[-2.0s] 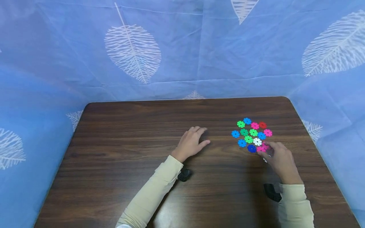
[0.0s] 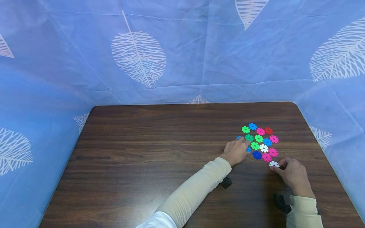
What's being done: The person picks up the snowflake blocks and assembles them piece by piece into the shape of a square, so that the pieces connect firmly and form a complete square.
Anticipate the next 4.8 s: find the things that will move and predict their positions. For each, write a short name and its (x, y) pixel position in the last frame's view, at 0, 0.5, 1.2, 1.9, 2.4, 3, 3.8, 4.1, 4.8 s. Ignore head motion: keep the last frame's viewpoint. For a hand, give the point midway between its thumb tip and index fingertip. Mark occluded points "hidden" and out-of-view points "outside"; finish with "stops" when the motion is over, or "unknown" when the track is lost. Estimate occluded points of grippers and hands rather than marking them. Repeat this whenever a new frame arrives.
light blue snowflake block: (249, 149) (246, 151) (220, 152) (202, 136) (196, 140) (196, 144) (194, 147) (193, 149) (188, 151)
white snowflake block: (274, 165) (275, 166) (275, 165) (254, 145) (222, 141) (206, 143) (202, 146) (199, 149) (195, 150)
left hand: (254, 150) (251, 152) (227, 153) (207, 137) (201, 140) (200, 145) (199, 149) (198, 151) (202, 148)
right hand: (281, 168) (282, 167) (283, 163) (260, 146) (229, 139) (213, 141) (208, 143) (204, 145) (201, 148)

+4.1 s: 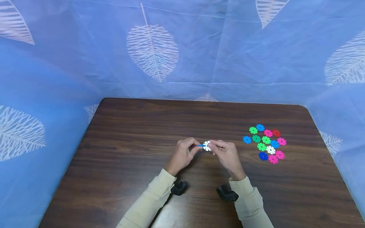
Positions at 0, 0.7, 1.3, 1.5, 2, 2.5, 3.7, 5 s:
light blue snowflake block: (201, 146) (196, 147) (186, 140) (183, 139) (181, 140) (179, 139) (185, 140) (188, 143)
white snowflake block: (207, 146) (202, 147) (191, 140) (188, 139) (185, 139) (185, 139) (190, 139) (193, 143)
light blue snowflake block: (247, 140) (247, 140) (247, 140) (247, 140) (246, 139) (246, 139) (214, 138) (201, 142)
left hand: (205, 148) (210, 145) (198, 140) (195, 139) (192, 139) (191, 139) (197, 140) (201, 144)
right hand: (212, 143) (209, 145) (239, 138) (249, 137) (251, 139) (252, 139) (218, 138) (205, 144)

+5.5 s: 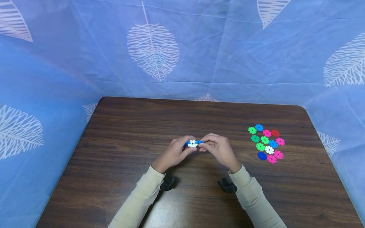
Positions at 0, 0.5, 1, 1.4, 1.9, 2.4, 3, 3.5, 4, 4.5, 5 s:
light blue snowflake block: (188, 144) (182, 142) (180, 146) (179, 144) (177, 143) (176, 144) (175, 145) (176, 148) (178, 149) (178, 148) hidden
white snowflake block: (193, 144) (187, 141) (187, 145) (185, 143) (183, 142) (183, 143) (181, 143) (181, 148) (184, 149) stops
light blue snowflake block: (200, 142) (195, 141) (195, 144) (193, 142) (191, 141) (191, 142) (189, 143) (189, 147) stops
dark blue snowflake block: (262, 156) (262, 156) (262, 156) (262, 156) (263, 155) (263, 155) (262, 154) (243, 148) (223, 149) (208, 149) (200, 148)
left hand: (201, 145) (196, 142) (196, 145) (193, 143) (191, 143) (190, 143) (191, 143) (194, 147) (198, 149) stops
right hand: (203, 145) (219, 143) (248, 148) (266, 154) (267, 157) (269, 157) (268, 153) (248, 146) (227, 147) (211, 148) (205, 149)

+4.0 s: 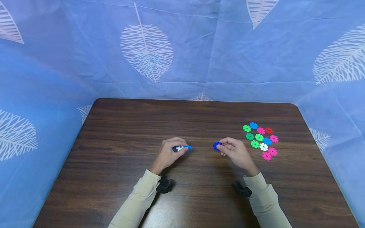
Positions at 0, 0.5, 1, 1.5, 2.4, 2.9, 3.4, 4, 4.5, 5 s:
light blue snowflake block: (188, 148) (188, 145) (187, 146) (188, 146) (188, 151) (186, 149) (182, 147) (181, 146) stops
dark blue snowflake block: (217, 146) (202, 146) (194, 146) (194, 146) (193, 150) (191, 147) (187, 145) (187, 144) stops
right hand: (222, 145) (206, 146) (200, 147) (200, 148) (199, 151) (213, 153) (254, 147) (278, 159) (271, 158) (273, 159)

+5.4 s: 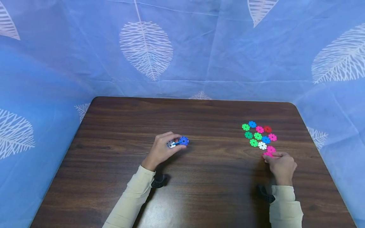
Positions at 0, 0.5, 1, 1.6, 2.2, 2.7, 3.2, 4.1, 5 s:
white snowflake block: (172, 144) (171, 143) (174, 145) (175, 146) (175, 147) (176, 149) (180, 150) (180, 151) hidden
light blue snowflake block: (178, 143) (178, 143) (180, 144) (181, 144) (182, 147) (183, 148) (187, 148) (185, 149) (171, 146)
dark blue snowflake block: (184, 141) (183, 141) (186, 142) (187, 143) (188, 145) (189, 147) (193, 147) (191, 146) (171, 141)
pink snowflake block: (268, 155) (242, 142) (211, 140) (199, 141) (196, 143) (197, 144) (200, 144) (197, 142) (172, 132)
left hand: (188, 143) (188, 142) (191, 144) (192, 144) (192, 146) (193, 149) (197, 151) (197, 148) (178, 134)
right hand: (273, 155) (248, 139) (217, 139) (204, 141) (201, 143) (202, 144) (205, 145) (215, 140) (278, 146)

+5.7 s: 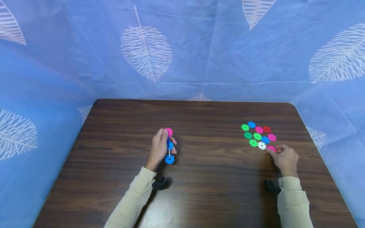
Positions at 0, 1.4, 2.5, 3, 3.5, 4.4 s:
light blue snowflake block: (169, 160) (170, 165) (177, 169) (180, 170) (183, 169) (177, 166)
white snowflake block: (169, 153) (171, 157) (179, 161) (181, 162) (184, 162) (177, 159)
light blue snowflake block: (171, 146) (174, 150) (182, 153) (184, 155) (187, 154) (179, 152)
dark blue snowflake block: (168, 139) (172, 143) (181, 146) (184, 148) (185, 147) hidden
pink snowflake block: (169, 132) (174, 136) (183, 139) (186, 140) (187, 139) (174, 137)
pink snowflake block: (271, 149) (220, 130) (190, 138) (192, 139) (192, 139) (183, 136)
left hand: (174, 133) (177, 135) (186, 138) (188, 138) (190, 138) (185, 134)
right hand: (277, 151) (225, 132) (196, 140) (196, 141) (196, 141) (241, 144)

